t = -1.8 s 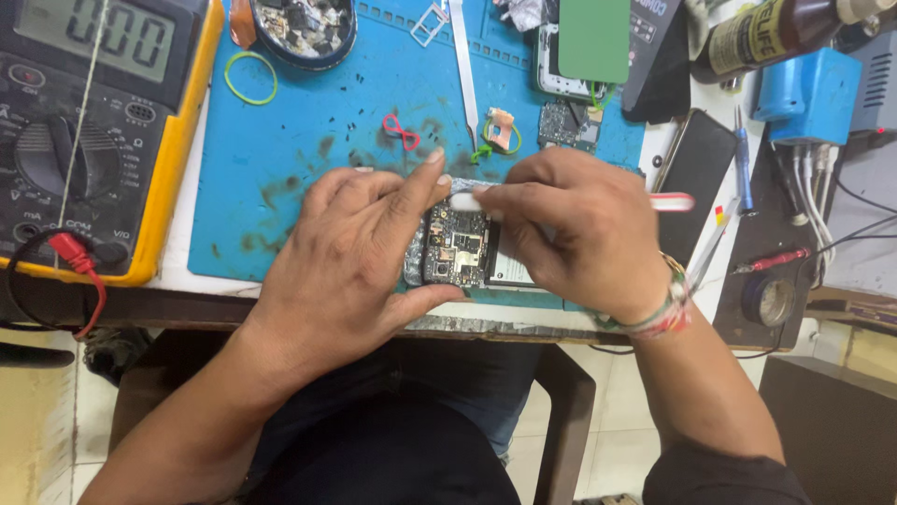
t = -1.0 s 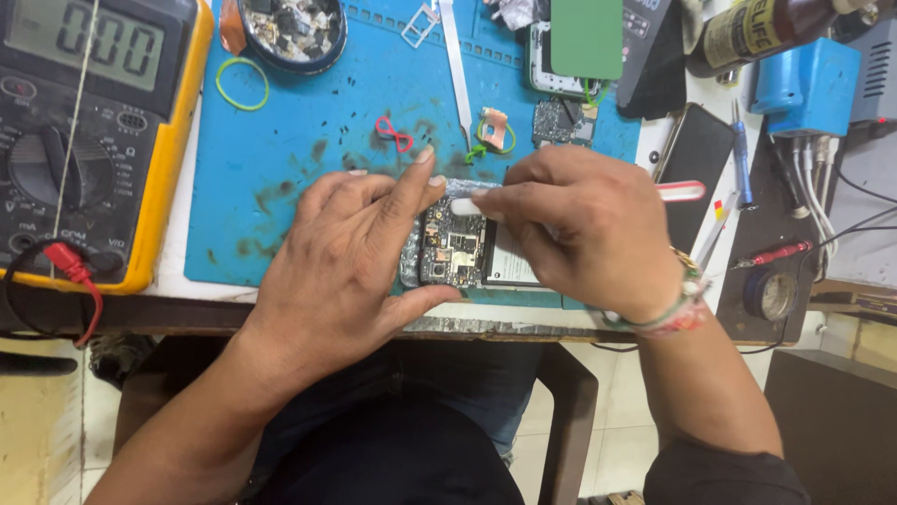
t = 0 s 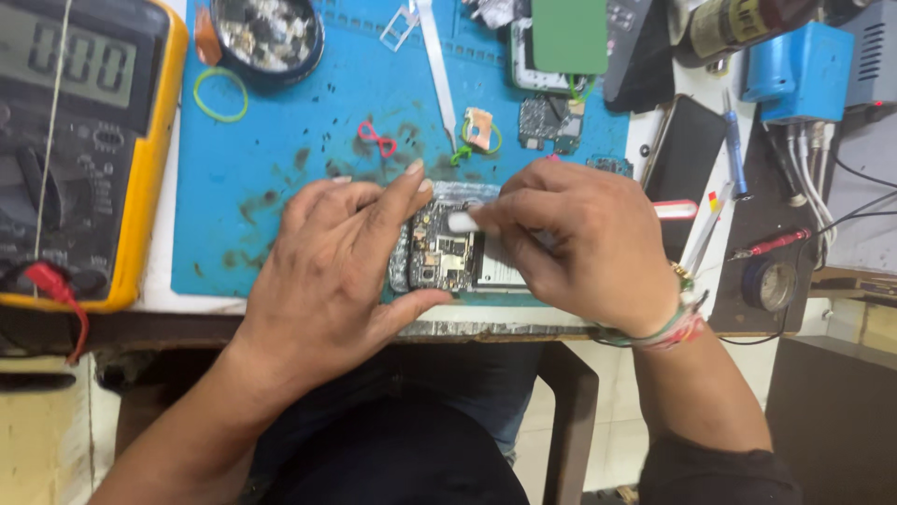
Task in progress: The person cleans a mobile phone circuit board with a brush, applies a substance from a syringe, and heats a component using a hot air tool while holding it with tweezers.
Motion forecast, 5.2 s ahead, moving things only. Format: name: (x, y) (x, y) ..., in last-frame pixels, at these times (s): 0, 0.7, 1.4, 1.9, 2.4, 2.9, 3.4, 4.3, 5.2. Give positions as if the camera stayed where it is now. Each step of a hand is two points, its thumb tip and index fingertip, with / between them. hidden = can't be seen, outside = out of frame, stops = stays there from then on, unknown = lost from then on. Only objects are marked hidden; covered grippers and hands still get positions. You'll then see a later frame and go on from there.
white and red toothbrush: (572, 216) (551, 217) (555, 219) (549, 222) (526, 220) (547, 216) (558, 221) (552, 127) (552, 127)
left hand: (444, 303)/(411, 161) (446, 303)/(413, 159) (446, 309)/(411, 164) (443, 309)/(410, 168) (442, 309)/(412, 168) (442, 311)/(412, 171) (443, 309)/(415, 174) (445, 308)/(435, 228) (444, 306)/(432, 228)
right hand: (493, 230)/(478, 216) (489, 227)/(466, 210) (487, 243)/(466, 231) (487, 245)/(460, 234) (468, 249)/(440, 241) (484, 254)/(456, 245) (493, 258)/(464, 247) (502, 235)/(512, 220) (461, 265)/(505, 237)

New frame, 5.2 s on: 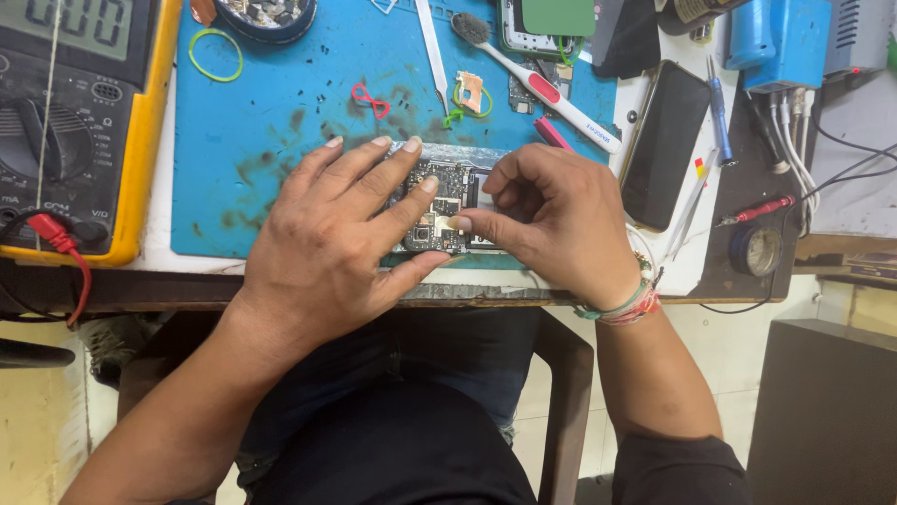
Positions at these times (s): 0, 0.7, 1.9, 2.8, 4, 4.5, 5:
white charging cable: (645, 250) (645, 250) hidden hidden (594, 240) (593, 229) (578, 239)
left hand: (442, 260)/(428, 184) (440, 258)/(427, 181) (439, 256)/(423, 183) (445, 257)/(441, 167) (433, 260)/(438, 183) (440, 260)/(433, 176) (433, 259)/(430, 177)
right hand: (457, 221)/(499, 194) (458, 221)/(493, 209) (455, 225)/(491, 207) (455, 225)/(494, 215) (578, 236)/(587, 229) (582, 227)/(590, 218) (539, 223)/(548, 192)

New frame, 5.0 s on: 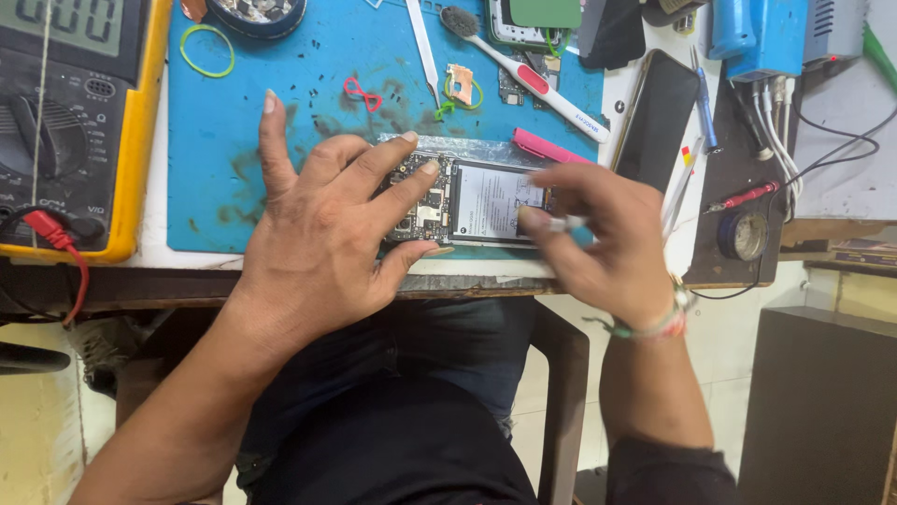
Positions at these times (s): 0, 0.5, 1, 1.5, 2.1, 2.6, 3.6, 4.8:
white charging cable: (572, 223) (490, 172) (491, 157) (595, 239) (586, 226) (580, 219) (631, 285) (631, 285)
left hand: (432, 249)/(426, 169) (435, 254)/(430, 170) (433, 248)/(429, 169) (431, 252)/(431, 173) (428, 251)/(431, 173) (426, 251)/(429, 170) (434, 249)/(430, 172) (455, 249)/(446, 171)
right hand: (533, 211)/(541, 180) (474, 191)/(464, 166) (453, 192)/(451, 157) (581, 235)/(597, 214) (576, 227)/(581, 212) (570, 221)/(575, 206) (503, 236)/(545, 189) (503, 238)/(545, 192)

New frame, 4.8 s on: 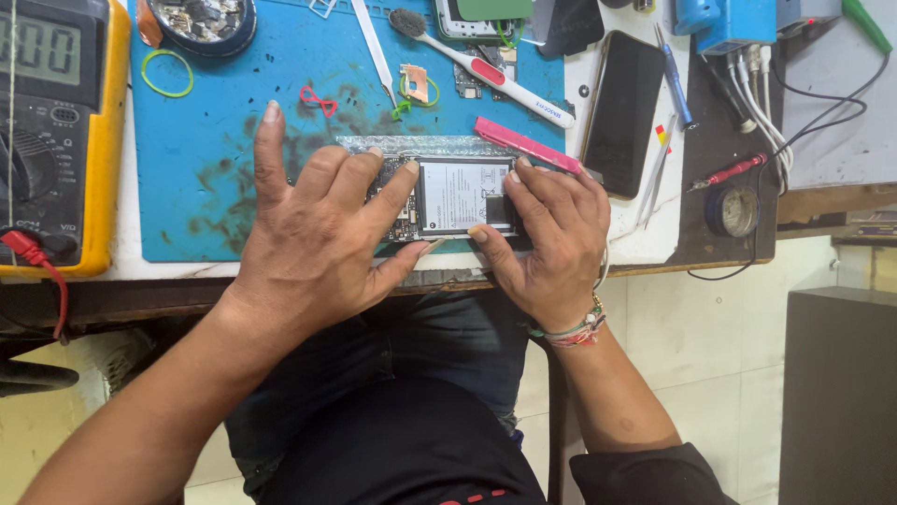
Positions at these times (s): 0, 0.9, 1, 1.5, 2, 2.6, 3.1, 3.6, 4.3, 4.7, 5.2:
white and red toothbrush: (484, 70) (484, 70) (484, 70) (484, 70) (484, 70) (484, 70) (484, 70) (484, 70) (484, 70) (480, 67) (491, 89)
pink utility knife: (534, 149) (534, 149) (534, 149) (534, 149) (534, 149) (534, 149) (534, 149) (534, 149) (543, 130) (549, 51) (564, 69)
left hand: (422, 242)/(404, 166) (428, 246)/(405, 165) (426, 255)/(408, 169) (309, 178)/(287, 136) (277, 163)/(266, 111) (428, 252)/(387, 173) (418, 240)/(389, 174) (419, 241)/(389, 174) (417, 243)/(389, 174) (416, 242)/(388, 172) (412, 246)/(366, 143)
right hand: (471, 228)/(508, 179) (471, 228)/(510, 181) (470, 228)/(509, 181) (470, 228)/(508, 181) (470, 227)/(507, 180) (470, 227)/(508, 180) (469, 226)/(508, 178) (469, 227)/(509, 179) (568, 147)/(569, 130) (498, 98)/(497, 71) (508, 117)/(499, 85)

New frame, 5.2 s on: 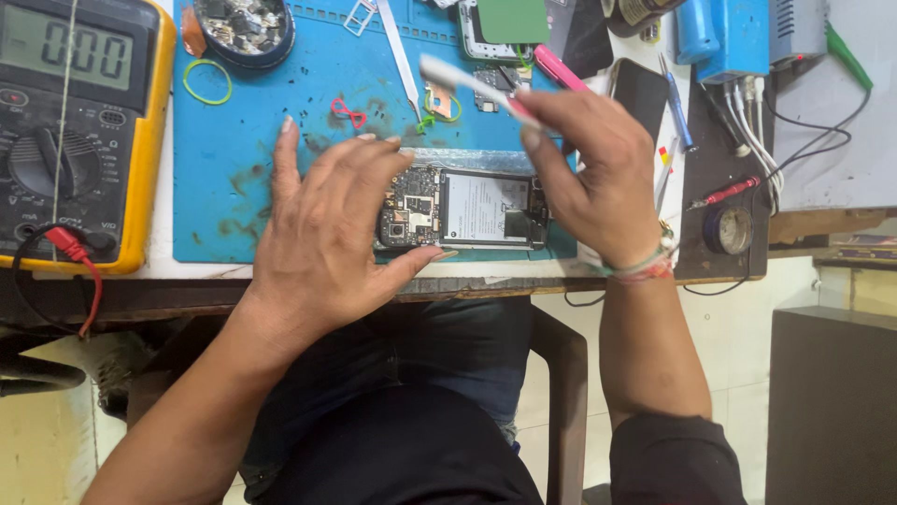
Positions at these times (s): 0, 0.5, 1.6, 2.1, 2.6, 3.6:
white and red toothbrush: (516, 107) (504, 180) (483, 209) (460, 199) (506, 171) (491, 193)
left hand: (436, 252)/(399, 153) (440, 261)/(393, 139) (439, 259)/(390, 140) (436, 265)/(376, 137) (422, 260)/(384, 221) (419, 255)/(382, 148)
right hand: (532, 134)/(526, 104) (501, 183)/(497, 167) (483, 217)/(487, 203) (469, 207)/(470, 192) (504, 175)/(515, 162) (491, 209)/(498, 196)

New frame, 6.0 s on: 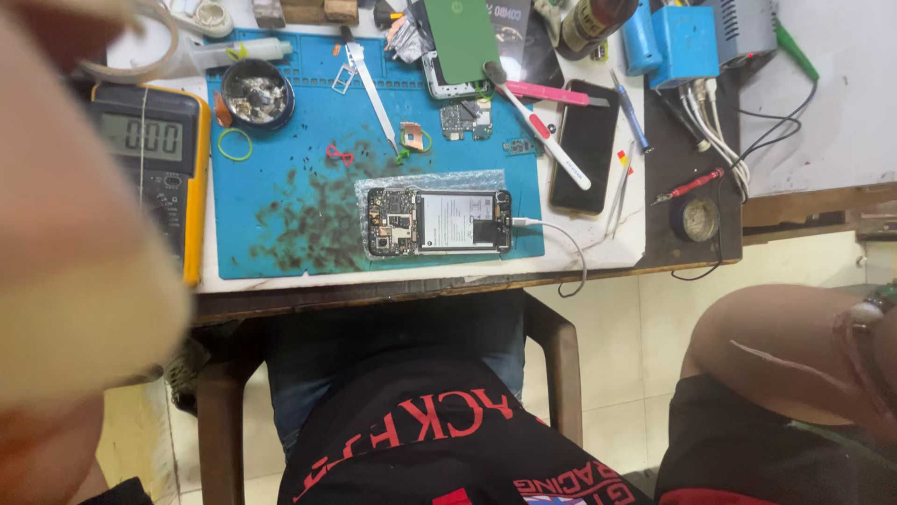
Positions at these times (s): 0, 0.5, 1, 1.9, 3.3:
white and red toothbrush: (540, 126) (540, 126) (540, 126) (513, 114) (434, 203)
right hand: (884, 269)/outside outside (884, 156)/outside (501, 139)/(521, 110) (429, 211)/(433, 199)

